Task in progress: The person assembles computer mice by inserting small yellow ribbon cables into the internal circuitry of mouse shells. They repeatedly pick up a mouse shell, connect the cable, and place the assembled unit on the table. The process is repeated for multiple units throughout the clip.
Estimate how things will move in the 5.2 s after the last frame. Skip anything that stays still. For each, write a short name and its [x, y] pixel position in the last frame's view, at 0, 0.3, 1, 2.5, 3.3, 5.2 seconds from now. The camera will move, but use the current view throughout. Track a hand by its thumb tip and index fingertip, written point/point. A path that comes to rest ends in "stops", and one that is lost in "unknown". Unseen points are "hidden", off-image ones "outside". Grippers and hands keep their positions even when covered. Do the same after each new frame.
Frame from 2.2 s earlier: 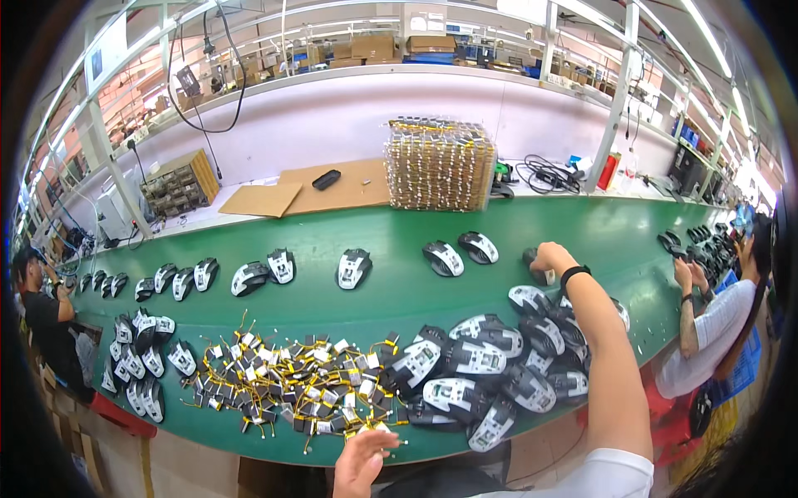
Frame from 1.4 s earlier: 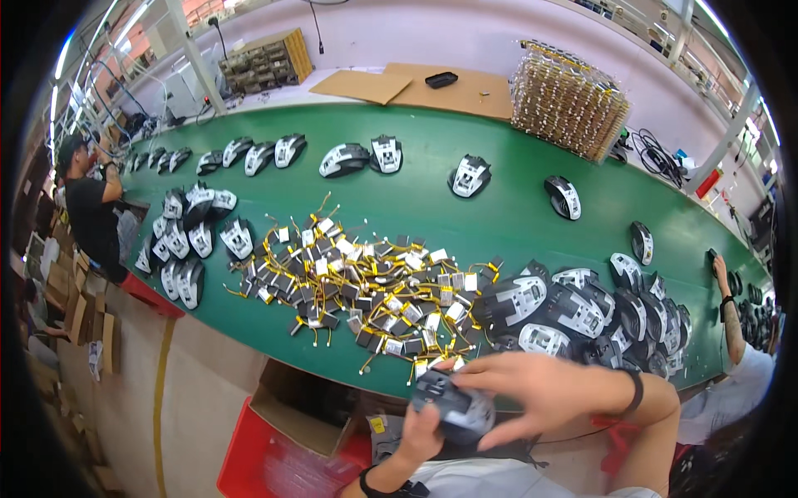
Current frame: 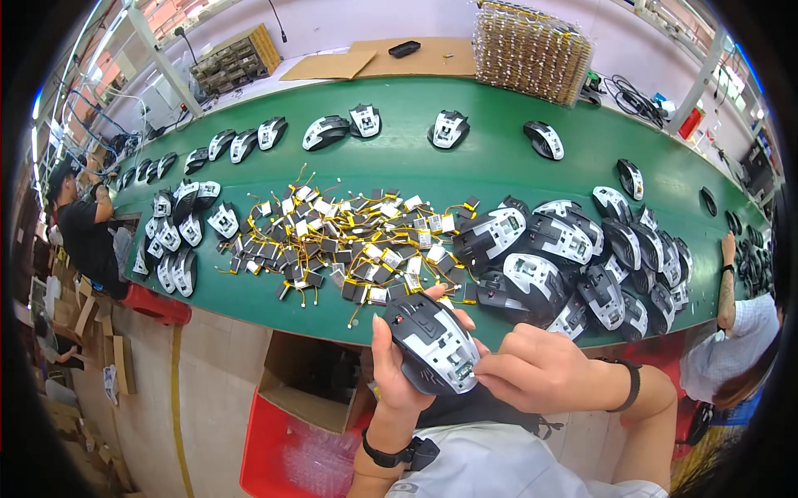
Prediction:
black and white mouse shell: [433, 344] [441, 348] [453, 345] [457, 343] [445, 349] [463, 337]
small battery with yellow cable: hidden hidden hidden [526, 352] [486, 357] [491, 364]
left hand: [366, 316]/[440, 288] [378, 319]/[446, 294] [399, 314]/[460, 300] [396, 324]/[467, 291] [394, 381]/[438, 289] [414, 299]/[486, 292]
right hand: [489, 376]/[489, 366] [508, 384]/[500, 370] [502, 379]/[509, 368] [517, 360]/[522, 321] [491, 360]/[498, 352] [501, 377]/[511, 356]

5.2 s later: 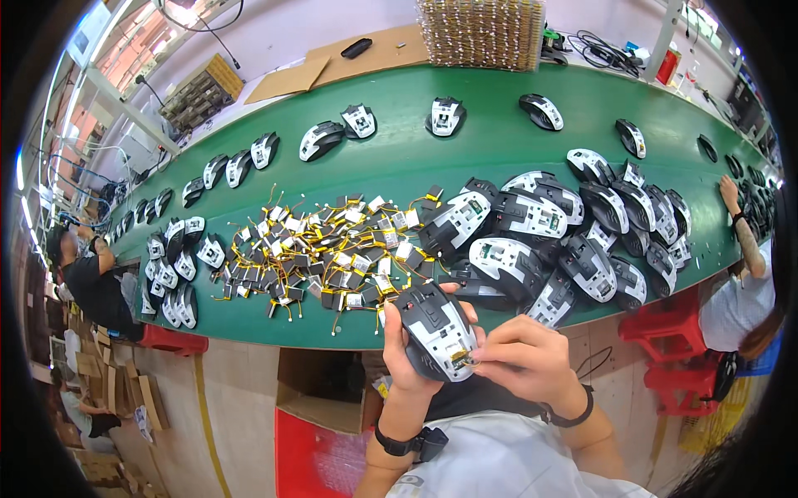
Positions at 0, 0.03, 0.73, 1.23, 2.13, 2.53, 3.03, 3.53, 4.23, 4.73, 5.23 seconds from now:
black and white mouse shell: [436, 332] [436, 333] [406, 334] [413, 338] [429, 333] [426, 331] [446, 332] [453, 320] [607, 138] [623, 138] [623, 138]
black and white mouse shell: [541, 111] [541, 111] [541, 111] [541, 111] [541, 111] [541, 111] [541, 111] [541, 111] [541, 111] [451, 75] [324, 364]
small battery with yellow cable: [463, 359] [463, 358] [447, 344] [450, 354] [462, 353] [455, 352] [475, 353] [490, 338] hidden hidden hidden
left hand: [379, 303]/[452, 284] [378, 303]/[452, 284] [339, 335]/[392, 284] [348, 331]/[411, 285] [370, 315]/[436, 286] [364, 312]/[432, 286] [386, 307]/[451, 289] [390, 313]/[451, 264] [411, 330]/[414, 296] [402, 324]/[390, 276] [347, 358]/[380, 306]
right hand: [476, 370]/[481, 350] [477, 366]/[482, 347] [457, 372]/[446, 344] [473, 380]/[451, 366] [483, 369]/[467, 358] [478, 371]/[459, 354] [482, 364]/[473, 354] [469, 370]/[483, 286] [602, 141]/[608, 136] [494, 133]/[495, 103] [405, 193]/[407, 183]

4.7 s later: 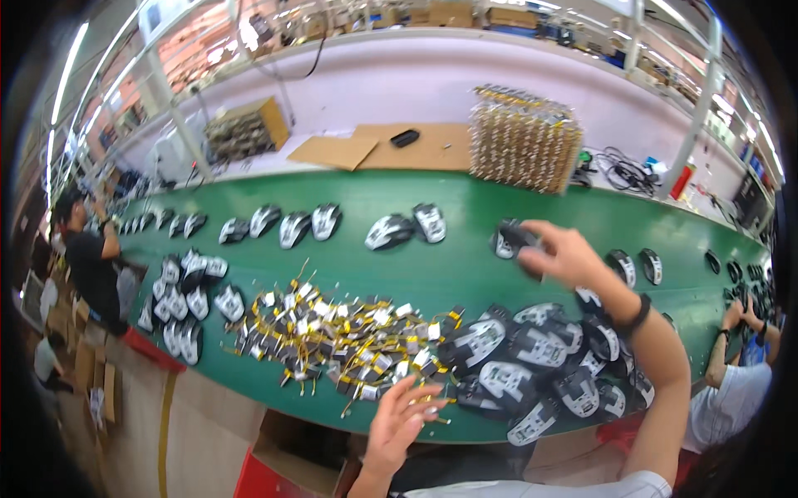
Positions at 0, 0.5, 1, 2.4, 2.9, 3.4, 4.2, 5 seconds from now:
black and white mouse shell: [524, 243] [392, 435] [390, 430] [466, 476] [463, 472] [447, 436] stops
small battery with yellow cable: hidden hidden [427, 288] [487, 436] [520, 439] [489, 460] hidden hidden
left hand: [422, 419]/[415, 376] [365, 438]/[399, 398] [363, 430]/[394, 395] outside/[489, 441] outside/[490, 434] [413, 412]/[473, 400] [420, 414]/[462, 401] [423, 412]/[460, 402]
right hand: [528, 268]/[534, 237] [437, 300]/[440, 291] [427, 280]/[429, 271] [505, 438]/[499, 422] [499, 437]/[498, 433] [489, 464]/[495, 455] [497, 467]/[488, 455] [493, 466]/[489, 457]

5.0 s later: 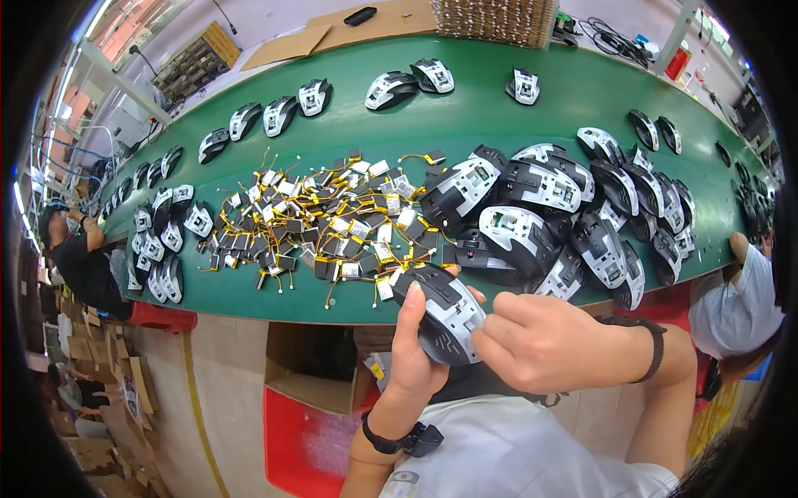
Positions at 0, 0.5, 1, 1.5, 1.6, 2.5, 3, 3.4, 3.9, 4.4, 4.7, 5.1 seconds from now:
black and white mouse shell: [441, 314] [439, 313] [425, 309] [428, 314] [428, 314] [425, 311] [443, 318] [433, 311] [431, 308] [426, 316] [425, 311] [442, 307]
small battery with yellow cable: hidden hidden hidden hidden hidden hidden hidden [527, 322] [479, 328] [473, 329] [464, 343] [473, 344]
left hand: [406, 287]/[453, 270] [398, 283]/[450, 269] [377, 282]/[442, 266] [375, 292]/[442, 261] [385, 294]/[441, 260] [374, 286]/[434, 266] [404, 296]/[457, 271] [378, 294]/[449, 255] [380, 307]/[438, 252] [388, 357]/[410, 254] [358, 322]/[430, 249] [387, 299]/[467, 259]
right hand: [509, 353]/[500, 340] [499, 342]/[501, 332] [489, 354]/[472, 332] [490, 352]/[479, 338] [496, 348]/[484, 334] [488, 347]/[473, 324] [481, 358]/[479, 346] [512, 334]/[517, 309] [490, 329]/[483, 303] [471, 332]/[482, 324] [466, 369]/[476, 340] [477, 360]/[484, 339]

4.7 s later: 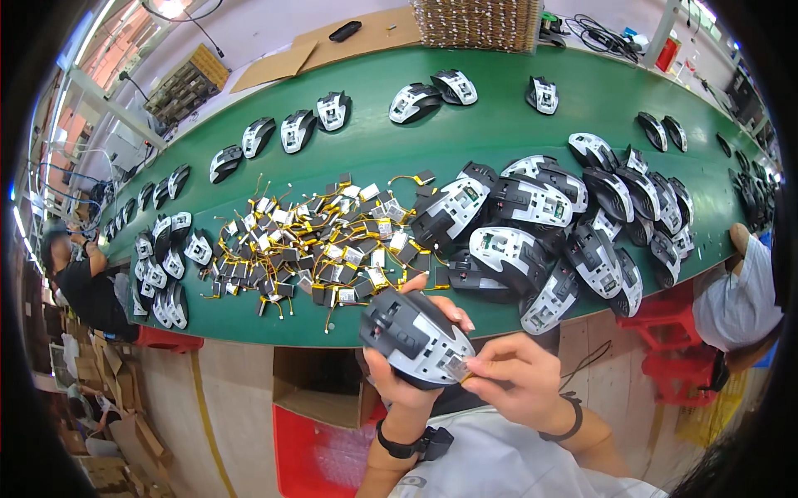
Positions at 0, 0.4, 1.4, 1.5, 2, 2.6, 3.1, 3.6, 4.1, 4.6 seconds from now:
black and white mouse shell: [416, 340] [433, 333] [427, 329] [428, 331] [437, 336] [436, 339] [433, 341] [442, 342] [441, 345] [428, 345]
small battery with yellow cable: [456, 366] [466, 367] [456, 344] [457, 349] [466, 359] [465, 358] [461, 361] [470, 369] [467, 372] [454, 369]
left hand: [352, 353]/[420, 278] [379, 330]/[457, 284] [367, 315]/[433, 281] [367, 317]/[436, 281] [377, 319]/[451, 288] [383, 320]/[445, 292] [378, 319]/[441, 295] [393, 322]/[462, 297] [400, 322]/[456, 300] [368, 333]/[438, 296]
right hand: [459, 390]/[468, 363] [471, 381]/[476, 362] [469, 374]/[459, 355] [474, 376]/[458, 361] [489, 372]/[483, 361] [479, 372]/[474, 364] [473, 379]/[467, 368] [488, 389]/[473, 380] [471, 376]/[484, 348] [483, 382]/[485, 351]

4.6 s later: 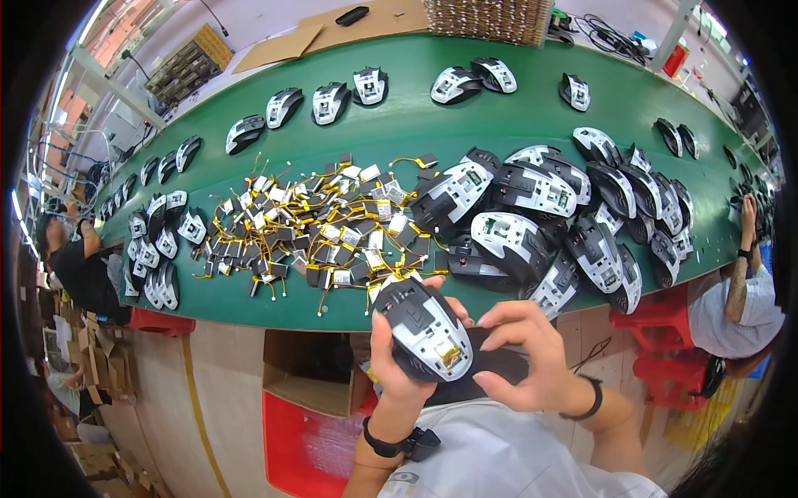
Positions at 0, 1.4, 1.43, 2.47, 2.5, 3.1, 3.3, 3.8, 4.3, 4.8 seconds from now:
black and white mouse shell: [424, 330] [431, 331] [431, 331] [496, 280] [523, 251] [634, 116] stops
black and white mouse shell: [574, 92] [574, 92] [574, 92] [574, 92] [574, 92] [574, 92] [614, 44] [457, 196] [379, 328] [378, 311]
small battery with yellow cable: [428, 161] [428, 161] [428, 161] [428, 161] [428, 161] [428, 161] [428, 161] [428, 161] [407, 156] [428, 293]
left hand: [362, 316]/[435, 280] [371, 305]/[444, 280] [372, 306]/[445, 281] [462, 307]/[483, 240] [464, 312]/[476, 242] [429, 303]/[443, 260] [435, 312]/[447, 275] [439, 305]/[422, 245] [313, 340]/[367, 285] [290, 327]/[350, 268]
right hand: [479, 371]/[482, 339] [478, 366]/[476, 355] [479, 366]/[477, 356] [540, 280]/[520, 267] [559, 247]/[540, 239] [621, 101]/[635, 103] [582, 90]/[600, 88] [497, 218]/[460, 148] [405, 159]/[402, 152] [406, 303]/[412, 298]

